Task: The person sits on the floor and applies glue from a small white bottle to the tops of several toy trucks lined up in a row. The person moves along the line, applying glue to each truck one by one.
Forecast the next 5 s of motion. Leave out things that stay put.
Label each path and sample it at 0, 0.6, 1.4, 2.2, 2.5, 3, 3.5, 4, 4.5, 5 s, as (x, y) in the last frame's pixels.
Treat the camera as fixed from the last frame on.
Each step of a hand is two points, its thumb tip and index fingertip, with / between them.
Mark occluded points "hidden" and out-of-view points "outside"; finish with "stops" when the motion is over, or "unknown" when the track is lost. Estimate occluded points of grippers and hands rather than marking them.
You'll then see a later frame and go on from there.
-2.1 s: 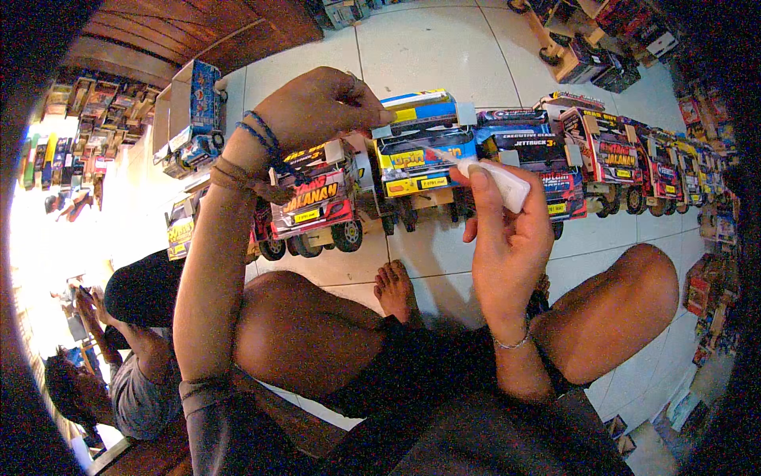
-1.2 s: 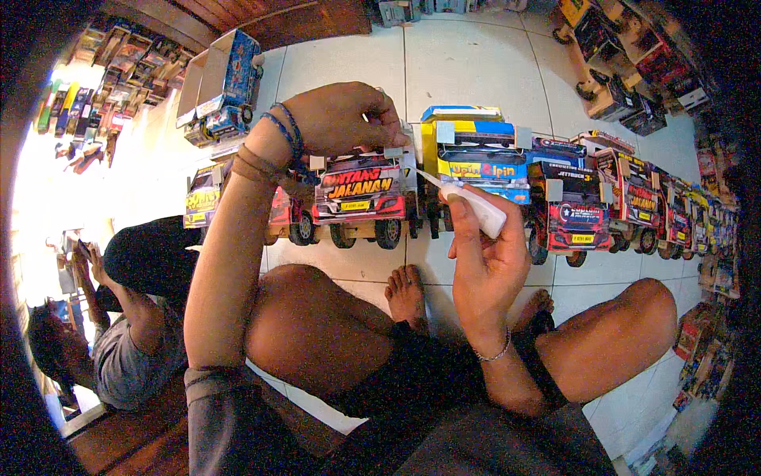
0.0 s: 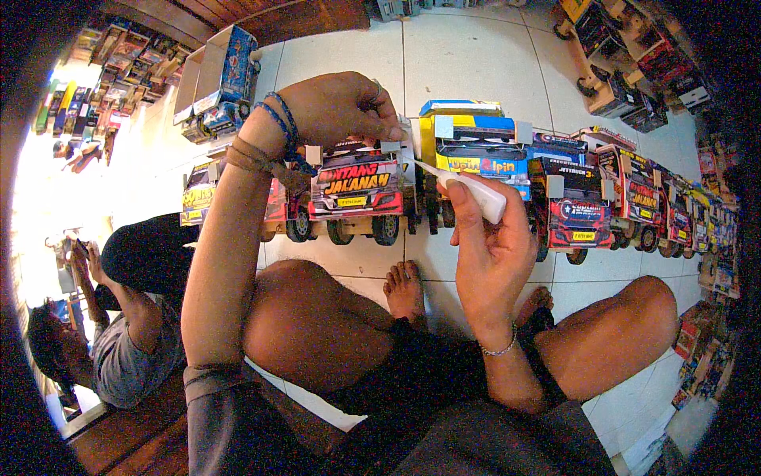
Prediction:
small white glue bottle: (477, 195) (468, 199) (461, 197) (476, 197) (453, 200) (393, 200) (394, 194) (395, 194) (395, 192) (403, 197)
left hand: (396, 137)/(385, 133) (391, 134)/(385, 134) (396, 134)/(382, 134) (371, 112)/(359, 113) (331, 121)/(325, 123) (322, 143)/(318, 141) stops
right hand: (456, 191)/(464, 184) (444, 198)/(455, 187) (436, 199)/(448, 186) (457, 196)/(464, 183) (429, 200)/(441, 183) (371, 201)/(385, 185) (372, 196)/(385, 183) (373, 195)/(384, 182) (372, 192)/(386, 180) (380, 199)/(392, 186)

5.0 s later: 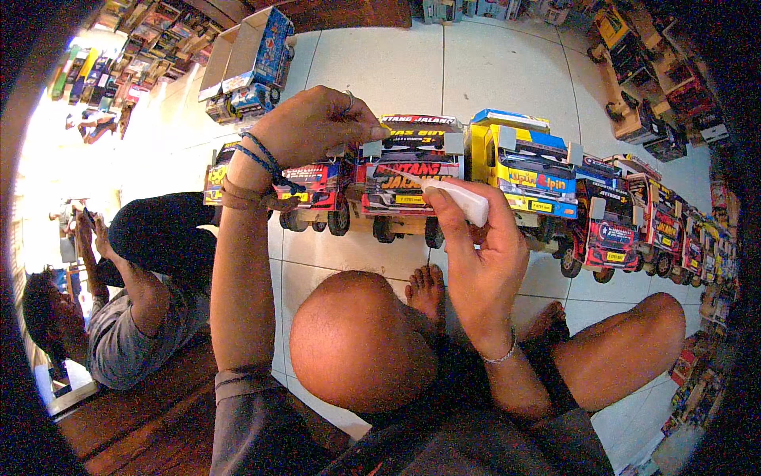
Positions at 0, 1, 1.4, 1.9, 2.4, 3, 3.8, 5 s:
small white glue bottle: (460, 201) (460, 205) (470, 199) (480, 203) (475, 200) (519, 210) (483, 240) (487, 230)
left hand: (377, 136)/(370, 135) (369, 142)/(367, 140) (376, 133)/(369, 136) (378, 135)/(367, 138) (376, 136)/(370, 136) (350, 134)/(345, 116) (435, 316)/(432, 308) (453, 307)/(449, 291)
right hand: (438, 200)/(448, 189) (440, 202)/(449, 192) (448, 195)/(457, 187) (458, 199)/(466, 193) (454, 197)/(463, 190) (502, 207)/(509, 188) (448, 255)/(470, 223) (459, 237)/(481, 214)

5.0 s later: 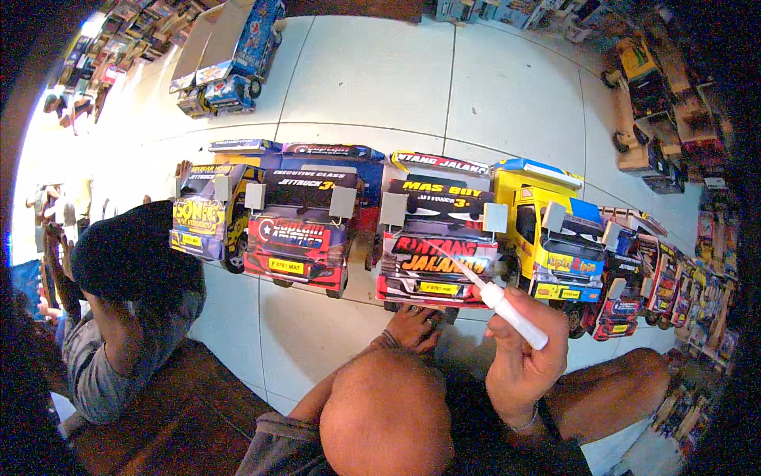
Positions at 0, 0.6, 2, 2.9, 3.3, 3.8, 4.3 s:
small white glue bottle: (516, 318) (612, 381) (690, 352) (686, 259) (716, 284) hidden (428, 345)
left hand: (442, 333)/(438, 316) (464, 311)/(462, 297) (478, 349)/(474, 339) (228, 214)/(207, 205) (213, 147)/(218, 135) (210, 176)/(216, 151) (256, 213)/(269, 182)
right hand: (486, 324)/(510, 296) (593, 398)/(620, 353) (677, 366)/(685, 328) (684, 260)/(679, 236) (709, 289)/(710, 248) unknown

